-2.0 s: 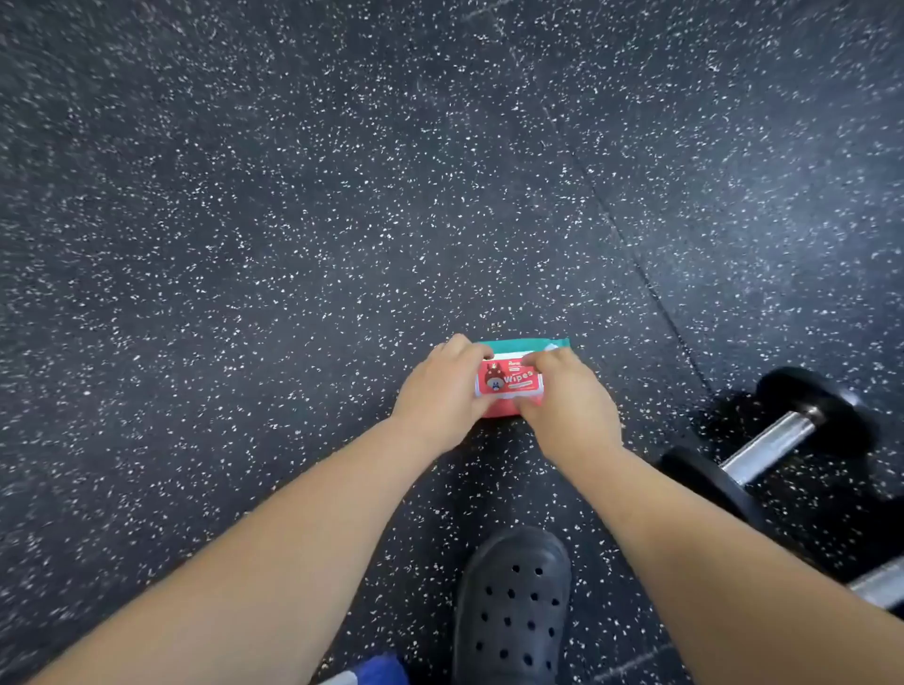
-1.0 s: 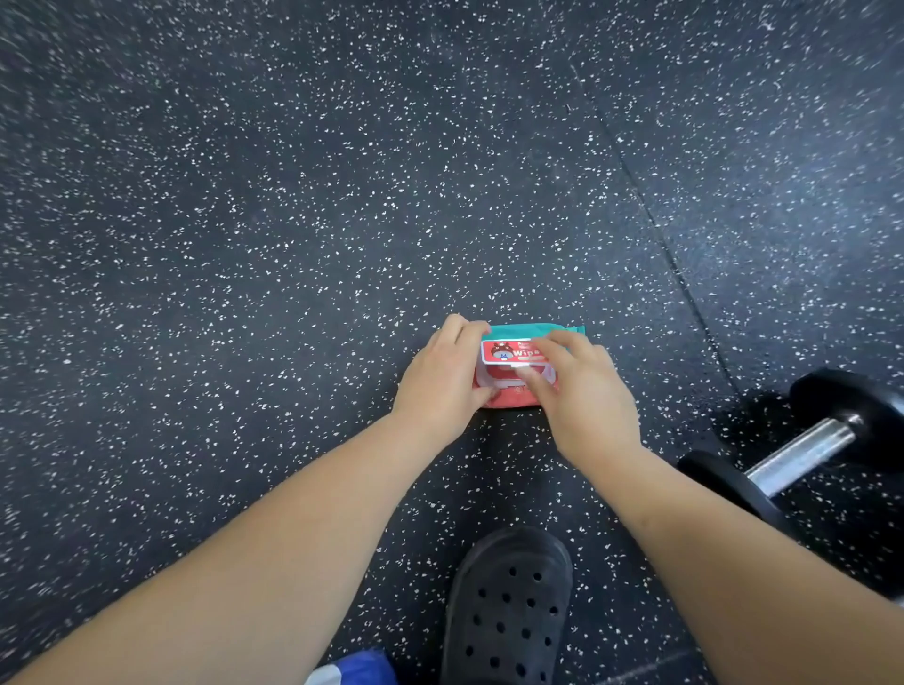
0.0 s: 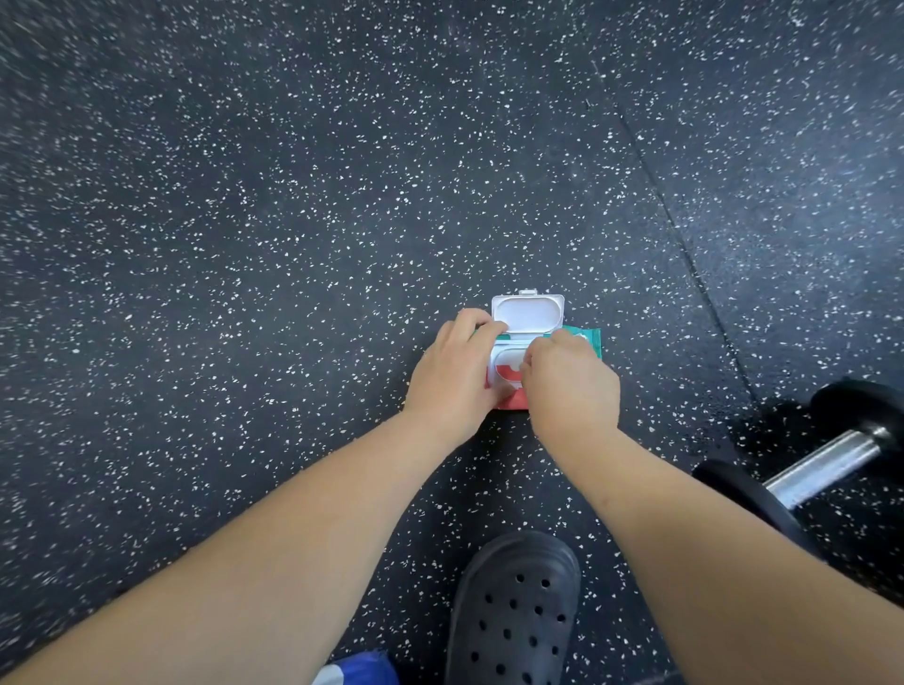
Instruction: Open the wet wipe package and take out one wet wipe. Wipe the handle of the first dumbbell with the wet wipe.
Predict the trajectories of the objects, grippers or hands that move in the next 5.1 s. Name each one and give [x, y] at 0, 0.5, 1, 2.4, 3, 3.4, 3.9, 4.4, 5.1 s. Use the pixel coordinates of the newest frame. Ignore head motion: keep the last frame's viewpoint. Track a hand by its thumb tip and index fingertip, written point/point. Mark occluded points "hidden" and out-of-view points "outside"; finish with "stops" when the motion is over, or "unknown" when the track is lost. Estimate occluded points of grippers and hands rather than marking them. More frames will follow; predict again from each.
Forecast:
red and teal wet wipe package: [527, 369] [527, 367] [526, 368] [533, 367] [536, 367] [540, 366] [654, 408] stops
white wet wipe: hidden hidden hidden [597, 353] [573, 383] [573, 379] [665, 390] outside outside
left hand: [510, 382]/[500, 326] [514, 381]/[500, 327] [519, 382]/[500, 327] [515, 356]/[501, 313] [516, 372]/[509, 354] [525, 365]/[520, 341] [674, 342]/[670, 333] outside outside
right hand: [552, 380]/[543, 366] [549, 367]/[551, 360] [539, 371]/[536, 369] [637, 310]/[631, 311] [551, 374]/[560, 381] [550, 373]/[564, 379] [691, 386]/[686, 340] outside outside

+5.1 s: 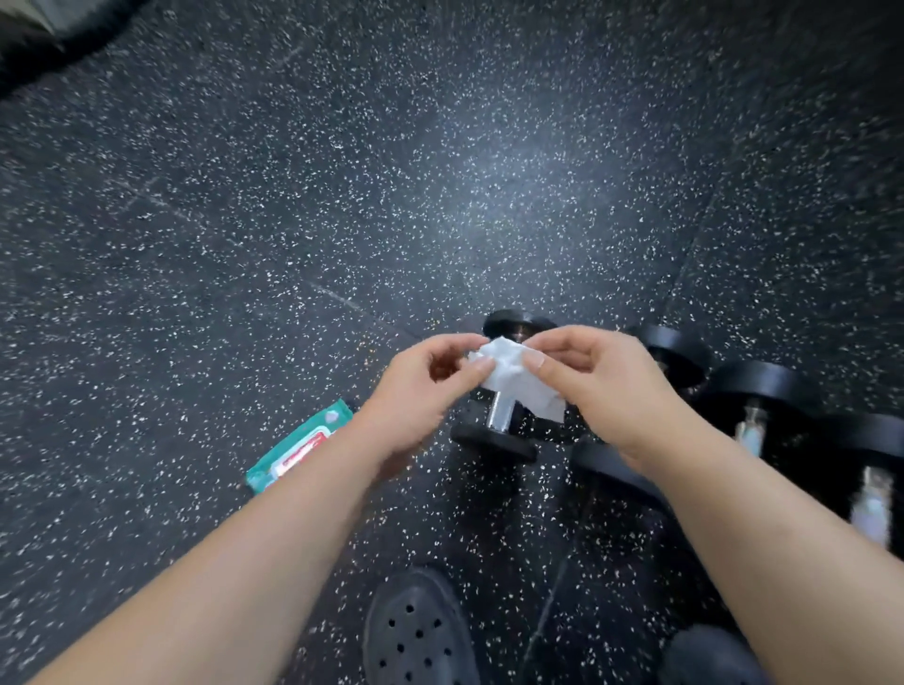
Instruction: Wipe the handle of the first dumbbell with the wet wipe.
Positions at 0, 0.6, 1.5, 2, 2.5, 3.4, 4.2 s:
white wet wipe: [517, 376] [531, 423] [516, 381] [504, 373] [520, 368] [532, 351] [526, 340]
left hand: [490, 361]/[492, 346] [512, 421]/[499, 389] [497, 380]/[500, 364] [497, 370]/[497, 351] [513, 361]/[507, 358] [518, 415]/[464, 386] [522, 455]/[458, 385]
right hand: [527, 354]/[521, 352] [542, 422]/[535, 400] [558, 381]/[542, 363] [514, 373]/[512, 359] [537, 371]/[519, 365] [536, 345]/[540, 343] [515, 370]/[521, 338]

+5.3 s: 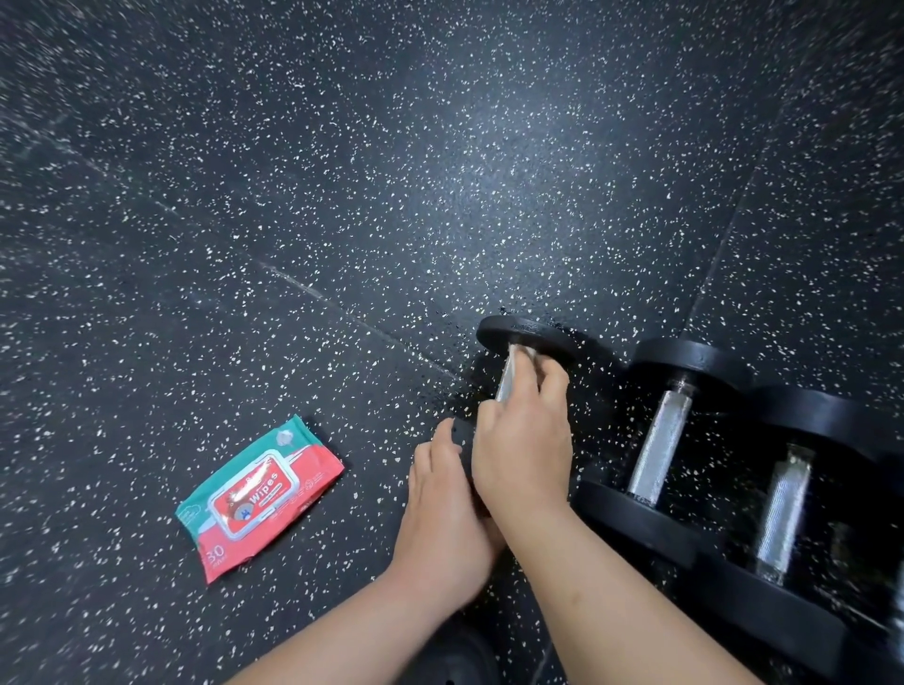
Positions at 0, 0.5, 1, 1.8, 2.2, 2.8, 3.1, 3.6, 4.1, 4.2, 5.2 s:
white wet wipe: hidden [496, 359] [496, 358] [495, 360] [524, 366] [524, 360] [509, 364] [520, 374] [491, 372] [526, 374] [522, 374]
left hand: [510, 501]/[447, 412] [534, 498]/[440, 412] [537, 498]/[442, 412] [538, 501]/[443, 409] [536, 508]/[447, 409] [514, 482]/[449, 408] [513, 482]/[452, 407] [513, 504]/[447, 413] [538, 500]/[446, 408] stops
right hand: [498, 401]/[515, 352] [527, 407]/[520, 369] [529, 398]/[517, 371] [523, 398]/[513, 369] [541, 385]/[523, 351] [495, 409]/[514, 364] [494, 411]/[511, 365] [506, 396]/[520, 356] [540, 371]/[510, 371] [544, 373]/[520, 370] [528, 383]/[507, 379]

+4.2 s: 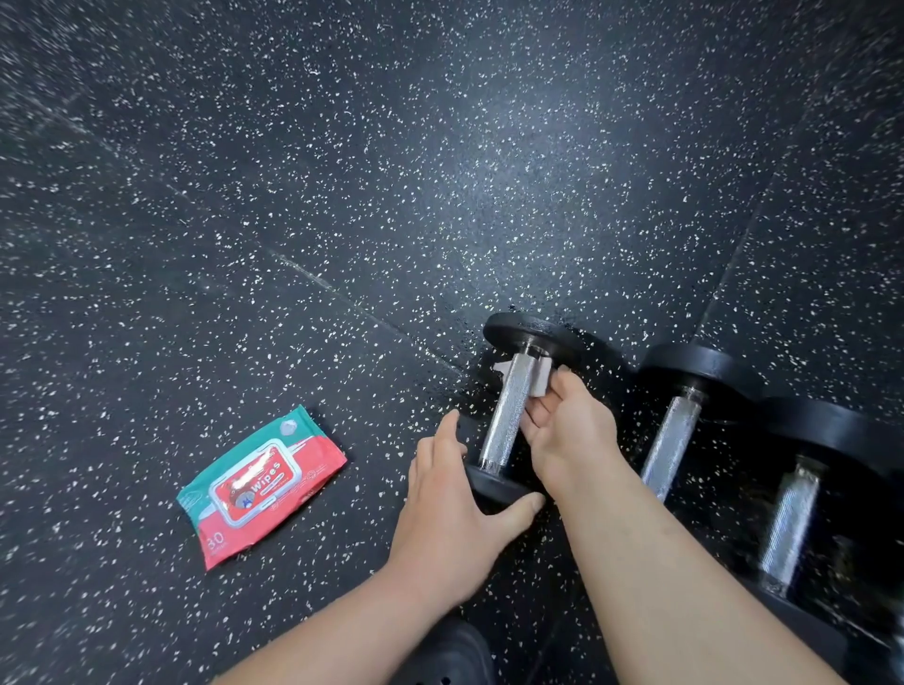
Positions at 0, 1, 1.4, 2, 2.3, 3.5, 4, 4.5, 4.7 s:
white wet wipe: [534, 374] [530, 374] [523, 368] [520, 375] [514, 383] [531, 385] [531, 382] [497, 378] [504, 382]
right hand: [553, 373]/[528, 369] [536, 383]/[515, 378] [532, 360]/[530, 354] [509, 365]/[504, 357] [496, 376]/[501, 365] [530, 374]/[531, 379] [538, 386]/[534, 382] [530, 388]/[522, 374] [526, 393]/[521, 380]

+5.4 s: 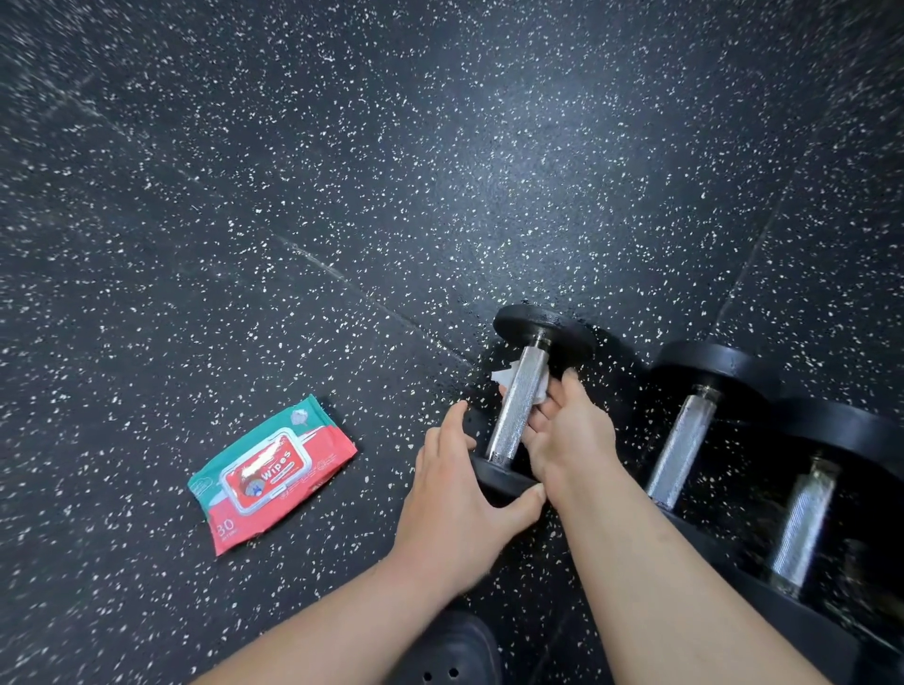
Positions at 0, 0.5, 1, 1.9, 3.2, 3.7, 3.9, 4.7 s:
white wet wipe: [514, 380] [541, 381] [523, 381] [537, 383] [508, 381] [508, 383] [502, 381] [499, 377]
right hand: [564, 372]/[524, 376] [557, 390]/[535, 401] [516, 378]/[517, 365] [522, 373]/[526, 369] [542, 385]/[520, 384] [528, 395]/[512, 385] [530, 385]/[506, 387] [540, 399]/[515, 387]

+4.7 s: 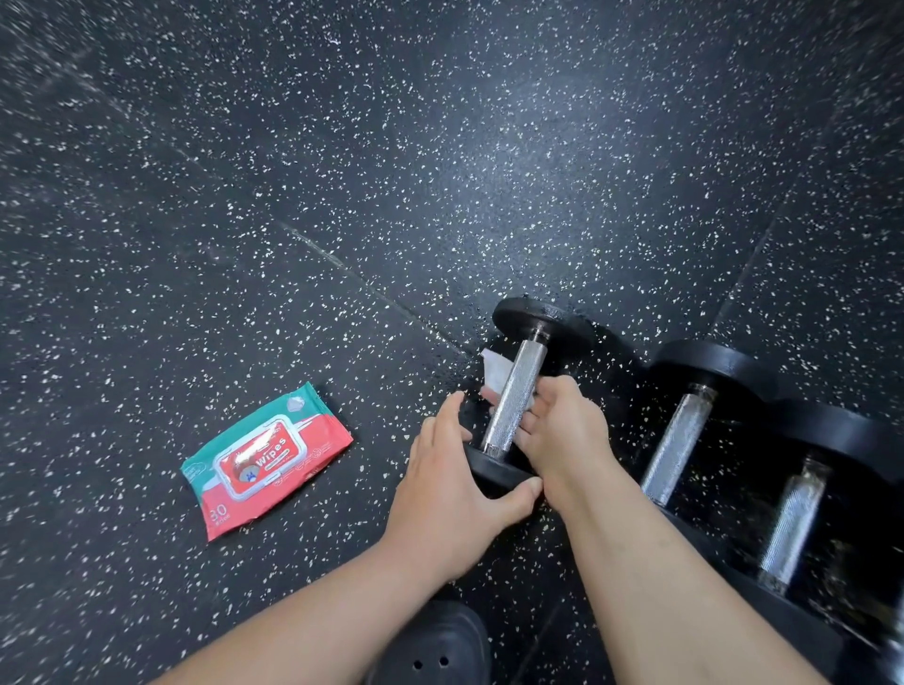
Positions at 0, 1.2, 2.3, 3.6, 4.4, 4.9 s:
white wet wipe: [497, 370] [527, 359] [509, 388] [534, 394] [492, 386] [494, 393]
right hand: [538, 393]/[514, 380] [519, 381]/[518, 374] [510, 390]/[506, 384] [542, 392]/[530, 389] [528, 403]/[504, 394] [531, 403]/[509, 399]

